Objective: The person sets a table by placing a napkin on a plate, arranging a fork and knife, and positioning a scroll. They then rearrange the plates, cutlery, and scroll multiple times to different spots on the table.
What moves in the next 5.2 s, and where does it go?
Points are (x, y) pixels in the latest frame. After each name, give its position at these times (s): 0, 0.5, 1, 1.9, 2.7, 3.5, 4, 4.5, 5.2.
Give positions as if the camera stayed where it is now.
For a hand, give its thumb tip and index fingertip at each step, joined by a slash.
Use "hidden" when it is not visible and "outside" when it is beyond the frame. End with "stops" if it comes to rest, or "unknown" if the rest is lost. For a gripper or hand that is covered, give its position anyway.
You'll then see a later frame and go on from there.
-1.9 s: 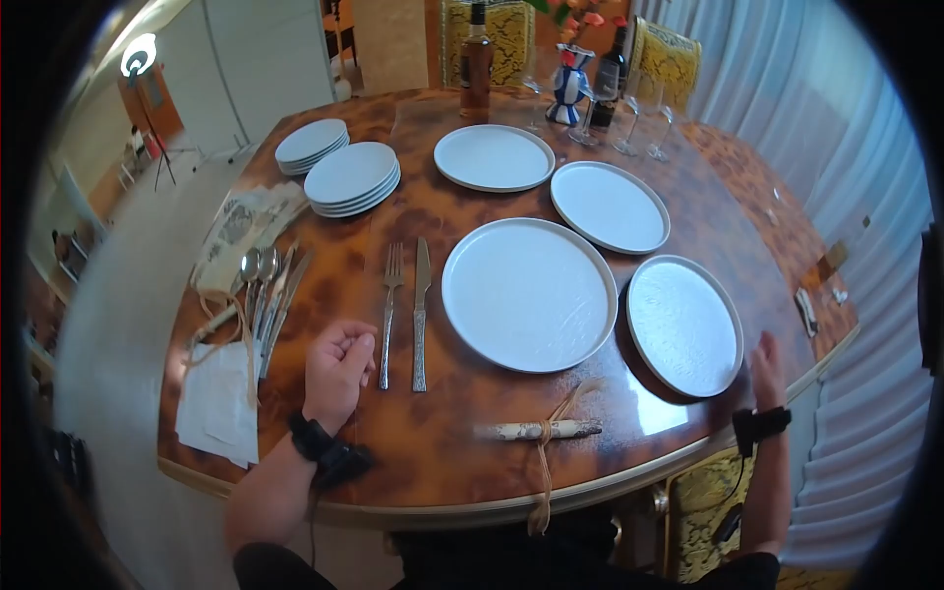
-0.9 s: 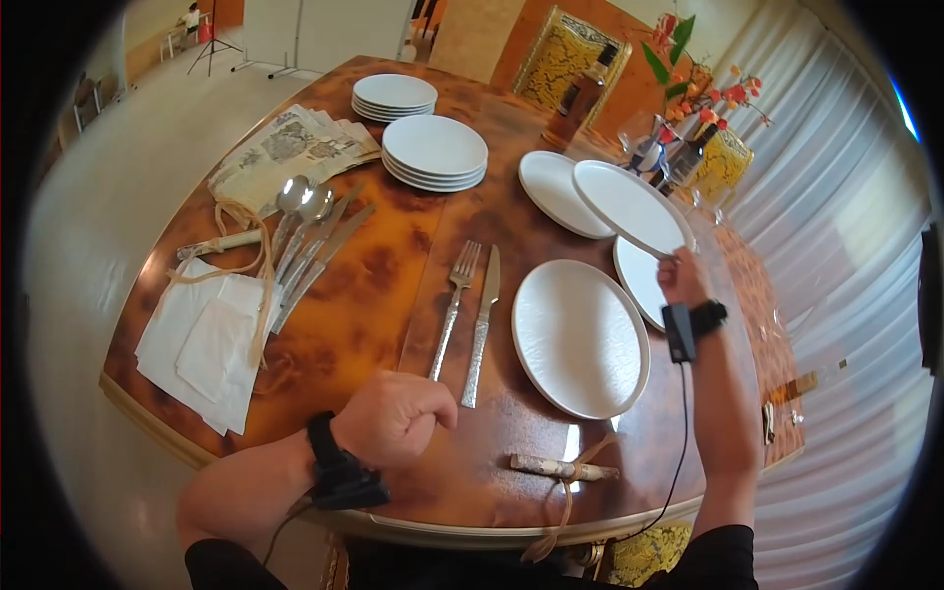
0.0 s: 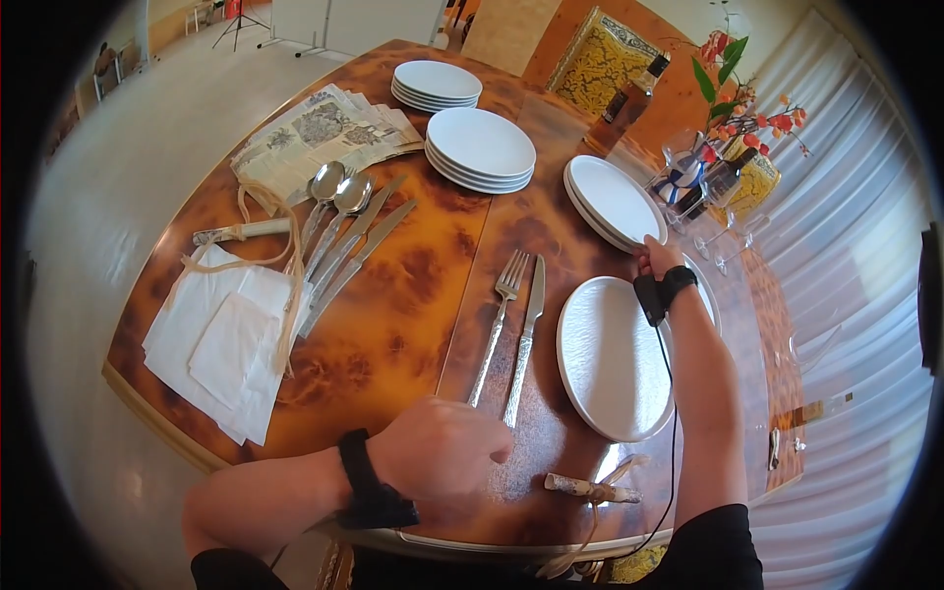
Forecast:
large white plate: (708, 295) (708, 295) (720, 292) (642, 198) (670, 206) (670, 206) hidden hidden hidden
large white plate: (615, 358) (615, 358) (615, 358) (615, 358) (615, 358) (684, 258) (634, 199) (626, 196) (623, 194)
right hand: (646, 237)/(640, 246) (715, 338)/(721, 345) (732, 335)/(728, 338) (652, 231)/(643, 235) (681, 289)/(677, 291) (719, 333)/(717, 334) (661, 230)/(652, 226) (662, 229)/(649, 239) (726, 369)/(718, 362)

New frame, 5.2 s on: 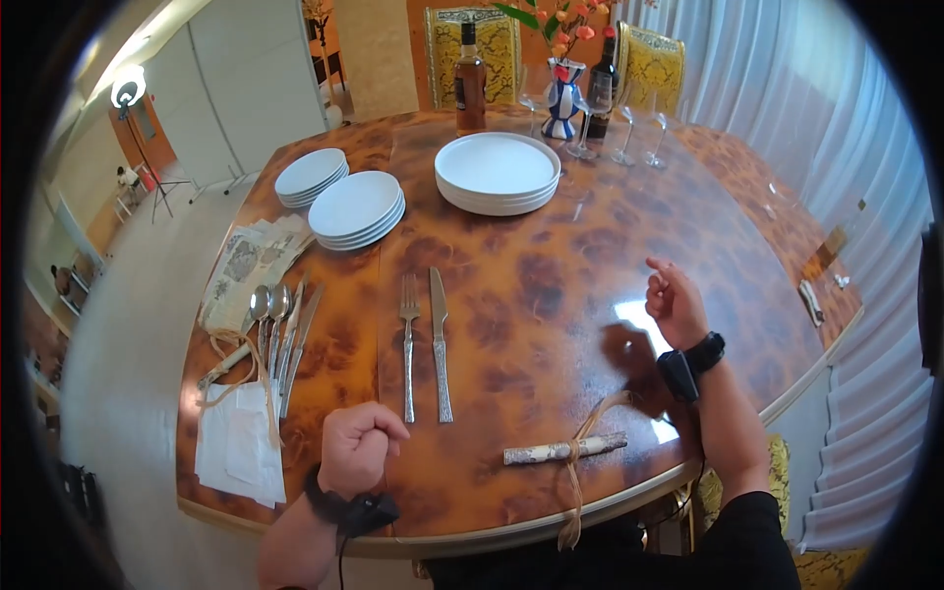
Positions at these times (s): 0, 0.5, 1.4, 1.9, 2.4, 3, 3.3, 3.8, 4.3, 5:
silver fork and knife: (423, 344) (423, 344) (423, 344) (423, 344) (401, 331) (319, 320) (319, 337) stops
paper scroll tied with twine: (565, 450) (565, 450) (565, 450) (565, 450) (565, 450) (565, 450) (565, 450) (441, 374) (218, 401) (219, 409)
left hand: (379, 435)/(400, 439) outside (415, 413)/(410, 411) (434, 365)/(411, 364) (406, 357)/(388, 356) (320, 353)/(310, 352) (484, 405)/(478, 385) (413, 420)/(403, 407) (211, 428)/(202, 413) (507, 429)/(505, 424)
right hand: (662, 264)/(652, 263) (663, 264)/(650, 260) (656, 273)/(644, 269) (646, 280)/(637, 279) (644, 282)/(634, 282) (640, 284)/(632, 286) (638, 286)/(629, 286) (634, 283)/(624, 283) (631, 289)/(623, 291) (631, 290)/(624, 291)

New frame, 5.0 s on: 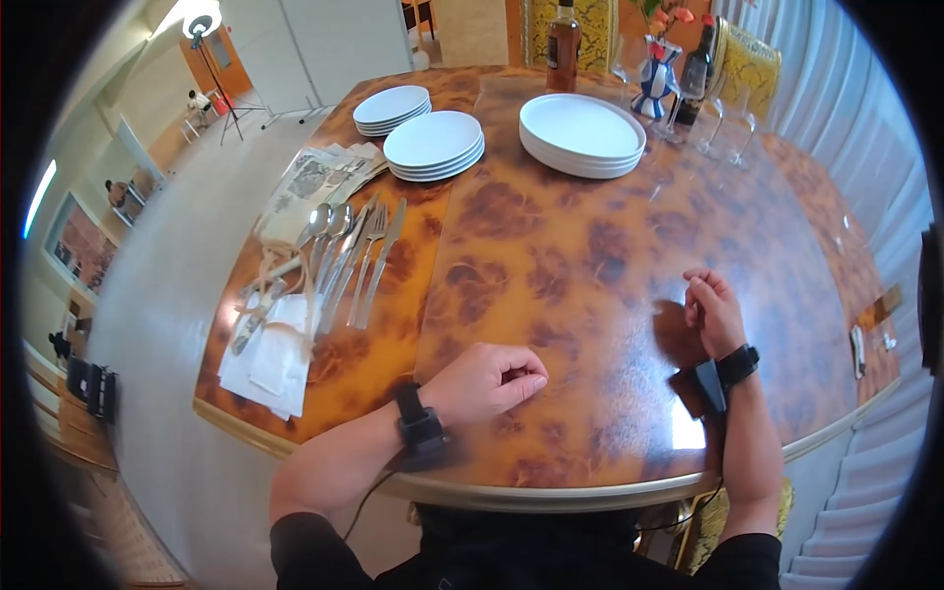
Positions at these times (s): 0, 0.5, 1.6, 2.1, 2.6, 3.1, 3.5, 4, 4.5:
large white plate: (583, 127) (583, 127) (591, 128) (618, 255) (613, 276) stops
left hand: (542, 386)/(541, 381) (530, 378)/(533, 376) (516, 382)/(524, 383) (527, 381)/(530, 380) (527, 381)/(529, 381) (494, 339)/(497, 335) (386, 262)/(384, 257) (316, 279)/(319, 279) (369, 293)/(351, 289)
right hand: (695, 278)/(688, 277) (673, 216)/(668, 219) (643, 150)/(643, 160) (688, 304)/(677, 294) (682, 315)/(679, 306) (750, 277)/(742, 273) (740, 283)/(731, 279) (729, 288)/(721, 285) (729, 292)/(719, 289)

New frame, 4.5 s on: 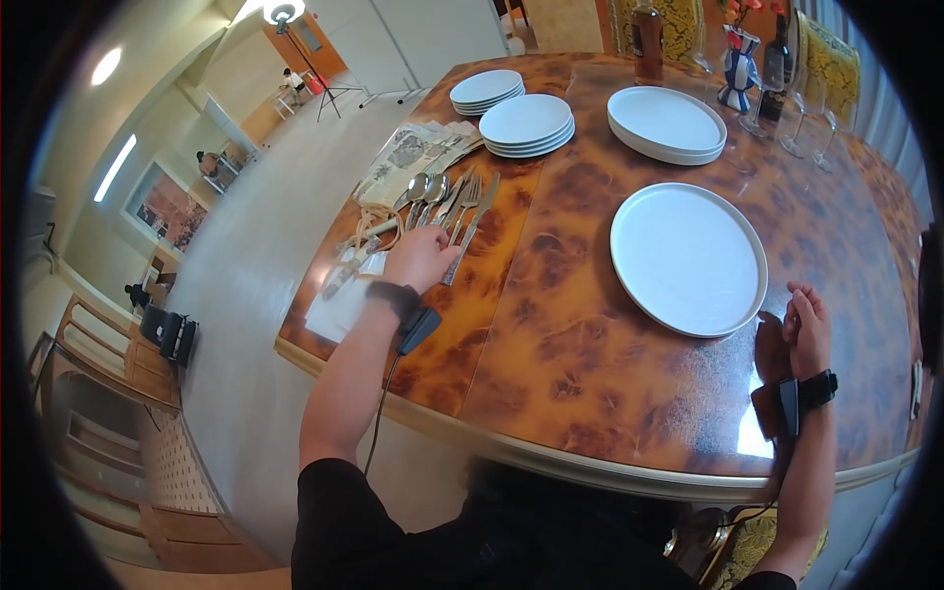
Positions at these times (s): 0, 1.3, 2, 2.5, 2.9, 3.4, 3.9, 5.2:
silver fork and knife: (466, 226) (471, 225) (476, 222) (482, 221) (484, 215) (558, 224) (602, 246) (647, 201)
left hand: (457, 253)/(441, 248) (462, 253)/(444, 257) (459, 253)/(447, 254) (451, 249)/(437, 250) (454, 252)/(441, 252) (524, 254)/(522, 254) (560, 269)/(546, 270) (495, 133)/(492, 145)

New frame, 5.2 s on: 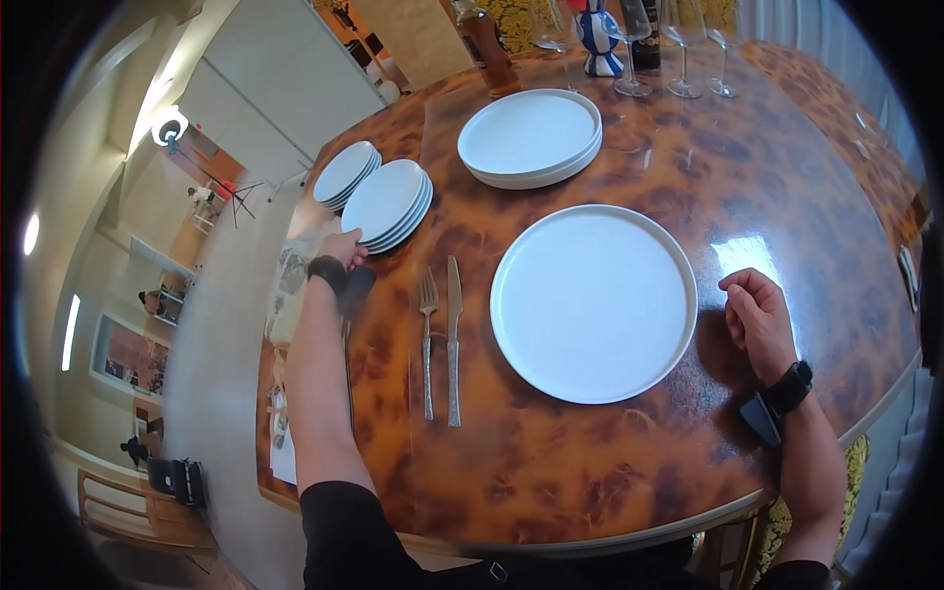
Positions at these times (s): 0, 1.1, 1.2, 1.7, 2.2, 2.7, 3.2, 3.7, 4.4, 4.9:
large white plate: (528, 133) (528, 133) (528, 133) (528, 133) (528, 133) (528, 133) (518, 137) (537, 126) (688, 180) (683, 188)
medium white plate: (382, 201) (588, 300) (592, 297) (589, 301) (593, 314) stops
left hand: (358, 229)/(361, 242) (516, 297)/(529, 294) (521, 298)/(533, 296) (527, 328)/(518, 311) (395, 315)/(396, 302) (385, 357)/(388, 356) (390, 363)/(395, 359) (389, 363)/(392, 361) (387, 362)/(391, 362) (381, 358)/(384, 354)
right hand: (734, 287)/(724, 292) (734, 304)/(721, 306) (734, 305)/(720, 306) (730, 306)/(716, 307) (727, 295)/(716, 297) (707, 185)/(701, 177) (579, 127)/(590, 137) (618, 112)/(619, 131) (759, 199)/(755, 215) (750, 203)/(746, 224)

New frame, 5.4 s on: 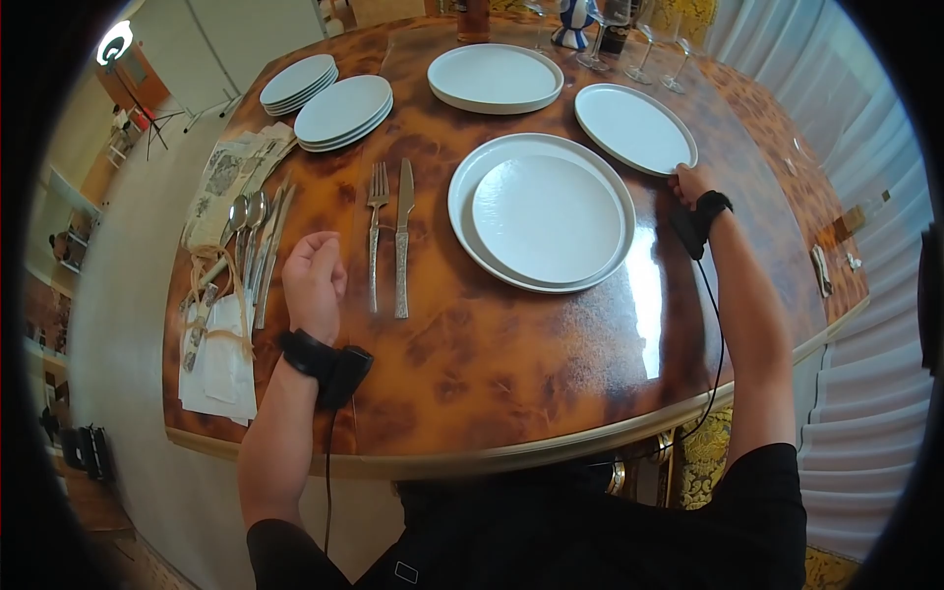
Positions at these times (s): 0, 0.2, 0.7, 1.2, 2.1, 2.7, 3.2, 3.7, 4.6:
large white plate: (496, 75) (496, 75) (496, 75) (492, 78) (727, 210) (704, 244) (669, 232) stops
left hand: (331, 239)/(334, 237) (332, 241)/(335, 238) (334, 241)/(339, 241) (342, 241)/(347, 239) (336, 243)/(341, 243) (339, 245)/(342, 245) (348, 245)/(355, 244) (347, 246)/(353, 245) (198, 308)/(191, 306)
right hand: (679, 167)/(675, 183) (681, 157)/(688, 172) (562, 81)/(568, 97) (553, 92)/(554, 103) (785, 286)/(788, 277) (757, 299)/(753, 296) (760, 313)/(765, 299) (635, 239)/(622, 237) (642, 277)/(629, 275)

